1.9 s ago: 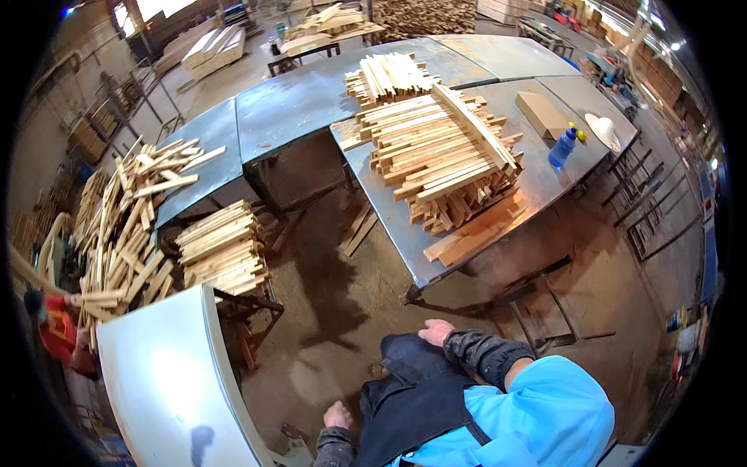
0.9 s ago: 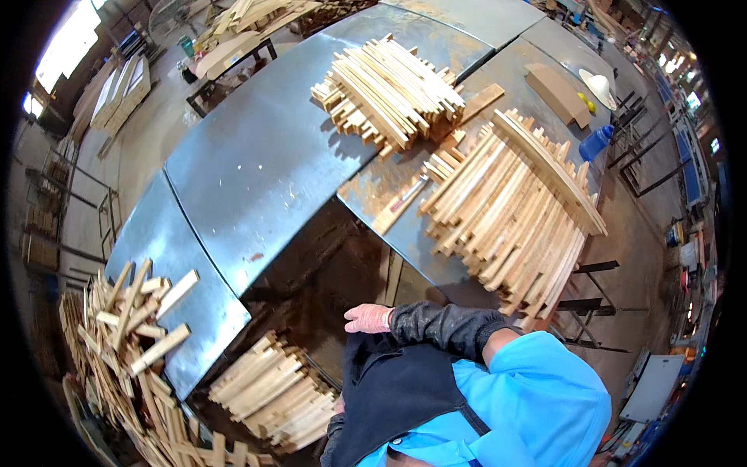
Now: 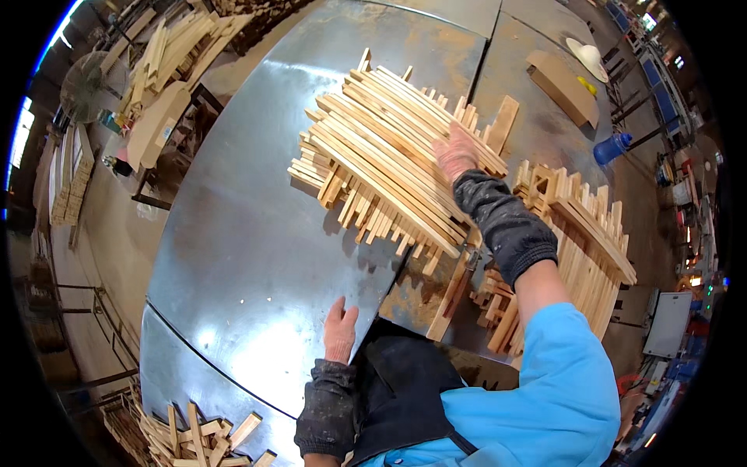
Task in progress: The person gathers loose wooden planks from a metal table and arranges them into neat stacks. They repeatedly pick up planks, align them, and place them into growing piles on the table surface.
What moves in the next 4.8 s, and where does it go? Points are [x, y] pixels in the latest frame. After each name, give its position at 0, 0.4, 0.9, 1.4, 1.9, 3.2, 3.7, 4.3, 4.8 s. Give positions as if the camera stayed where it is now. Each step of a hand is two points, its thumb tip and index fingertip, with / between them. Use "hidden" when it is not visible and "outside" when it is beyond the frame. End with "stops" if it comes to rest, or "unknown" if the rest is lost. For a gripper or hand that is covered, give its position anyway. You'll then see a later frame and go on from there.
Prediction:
bundle of curved wooden slats: [399, 152] [393, 163] [375, 183] [377, 193] [378, 192] [293, 334] stops
left hand: [355, 309]/[342, 299] [378, 237]/[346, 225] [351, 233]/[335, 223] [344, 235]/[331, 225] [348, 232]/[332, 218] [308, 375]/[286, 372] [344, 387]/[338, 385] [367, 384]/[363, 379] [357, 384]/[354, 387]
right hand: [435, 140]/[455, 122] [440, 115]/[451, 118] [421, 174]/[436, 181] [420, 178]/[433, 184] [421, 179]/[435, 181] [315, 322]/[329, 297] [241, 303]/[231, 289] [234, 302]/[226, 290] [215, 293]/[203, 280]

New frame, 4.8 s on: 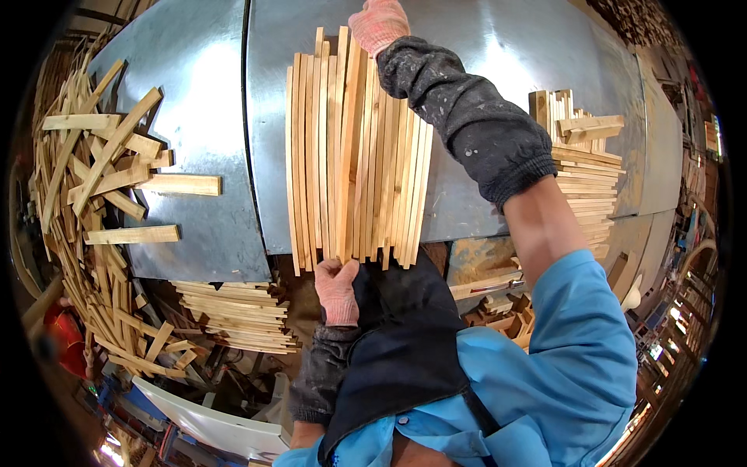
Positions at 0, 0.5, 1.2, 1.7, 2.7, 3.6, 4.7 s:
bundle of curved wooden slats: [357, 152] [357, 152] [357, 152] [357, 152] [357, 152] [357, 152] [219, 191]
single curved wooden slat: [350, 146] [411, 132] [466, 148] stops
left hand: [352, 262]/[340, 259] [384, 250]/[370, 229] [351, 266]/[347, 258] [357, 249]/[344, 240] [370, 278]/[370, 276] [306, 253]/[308, 247] [236, 263]/[207, 236]
right hand: [350, 14]/outside [410, 86]/[437, 64] [465, 128]/[485, 121] [410, 190]/[420, 165] [438, 152]/[439, 139] [420, 169]/[435, 161] [308, 143]/[315, 136]

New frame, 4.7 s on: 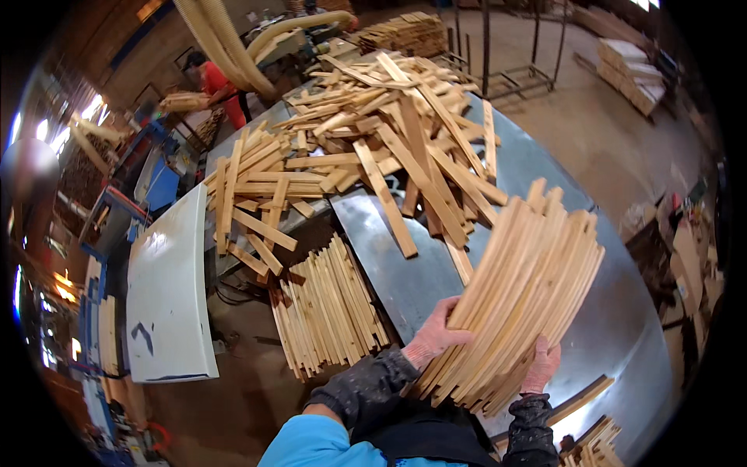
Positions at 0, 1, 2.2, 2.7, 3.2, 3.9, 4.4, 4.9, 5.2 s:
bundle of curved wooden slats: [514, 304] [238, 174] [254, 156] [266, 156] stops
pale curved wooden slat: [607, 460] [607, 460] [607, 460] [607, 460] [607, 460] [607, 460] [607, 464] outside outside
flat wooden plank: hidden hidden [293, 233] [293, 233] [428, 247] hidden hidden hidden hidden
left hand: [473, 333]/[465, 301] [252, 198]/[261, 207] [245, 175]/[252, 189] [319, 246]/[331, 255] [426, 276]/[427, 277] [584, 425]/[588, 416] [589, 445]/[602, 428] [594, 443]/[598, 438] [583, 463]/[591, 458]
right hand: [545, 337]/[544, 337] [242, 196]/[243, 177] [354, 320]/[364, 319] [361, 337]/[372, 341] [424, 374]/[430, 374] outside outside outside outside

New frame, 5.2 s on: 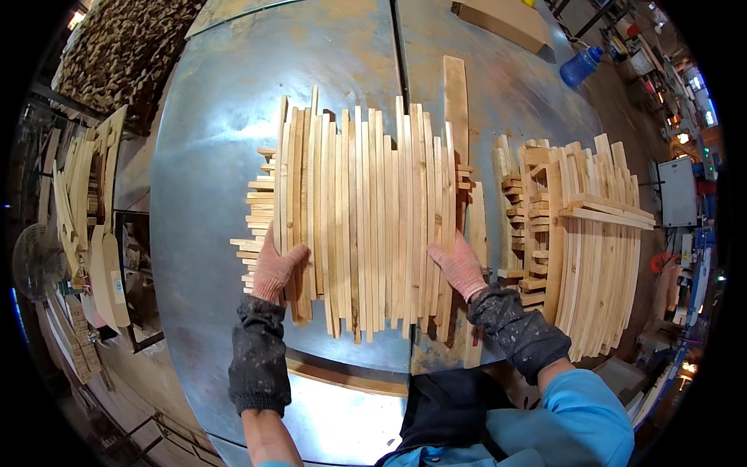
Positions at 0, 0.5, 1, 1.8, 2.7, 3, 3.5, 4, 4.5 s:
bundle of curved wooden slats: [365, 216] [370, 232] [309, 312] [326, 431] [328, 422] [329, 422] [330, 421] stops
pale curved wooden slat: [280, 193] [282, 212] [217, 330] hidden hidden hidden hidden hidden hidden
left hand: [302, 246]/[286, 221] [315, 272]/[303, 236] [284, 372]/[255, 336] [355, 459]/[338, 456] [365, 451]/[356, 449] [390, 452]/[382, 453] [395, 450]/[386, 453] stops
right hand: [430, 246]/[446, 231] [441, 256]/[446, 233] [406, 310]/[407, 275] [348, 405]/[332, 375] [339, 395]/[333, 374] [339, 394]/[330, 368] [339, 392]/[330, 367] [339, 396]/[331, 369] [397, 422]/[389, 409]

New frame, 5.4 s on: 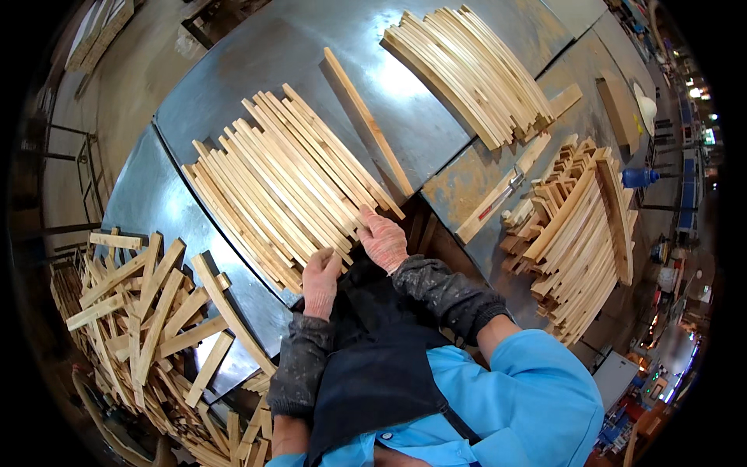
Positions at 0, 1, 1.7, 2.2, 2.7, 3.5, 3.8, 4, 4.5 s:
single curved wooden slat: [369, 120] [369, 120] [369, 120] [369, 120] [362, 107] [351, 138] [358, 105] [375, 87] [370, 91]
single curved wooden slat: hidden hidden [305, 148] [296, 132] [283, 135] [272, 140] [315, 102] [347, 98] [362, 101]
single curved wooden slat: [344, 149] [344, 149] [344, 149] [344, 149] [344, 149] [338, 145] [346, 105] [368, 91] [366, 95]
left hand: [336, 257]/[333, 251] [351, 217]/[351, 215] [356, 216]/[350, 209] [350, 191]/[344, 189] [328, 182]/[321, 187] [336, 210]/[324, 210] [371, 170]/[359, 171] [394, 160]/[381, 159] [422, 182]/[410, 175]
right hand: [359, 230]/[364, 206] [354, 235]/[360, 214] [360, 223]/[364, 206] [353, 209]/[355, 187] [390, 167]/[398, 144] [394, 212]/[397, 184] [403, 158]/[394, 143] [411, 145]/[415, 125] [394, 148]/[397, 135]

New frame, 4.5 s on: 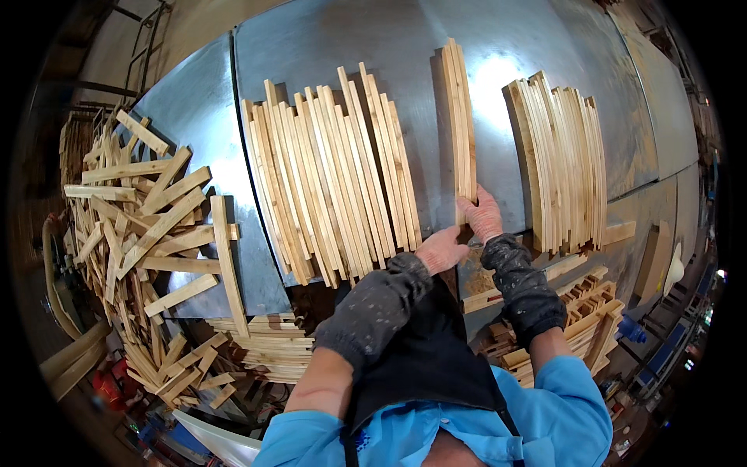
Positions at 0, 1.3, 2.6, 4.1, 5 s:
single curved wooden slat: [467, 128] [457, 144] stops
single curved wooden slat: [455, 134] [441, 147] stops
single curved wooden slat: [461, 131] [449, 145] stops
single curved wooden slat: hidden [286, 192] [286, 192] [262, 194] [546, 363]
left hand: [465, 249]/[458, 232] [321, 289]/[320, 286] [316, 277]/[304, 264] [277, 265]/[288, 264] [287, 246]/[287, 239]
right hand: [458, 199]/[467, 185] [406, 217]/[414, 199] [303, 272]/[315, 250] [284, 286]/[291, 254] [522, 371]/[535, 359]

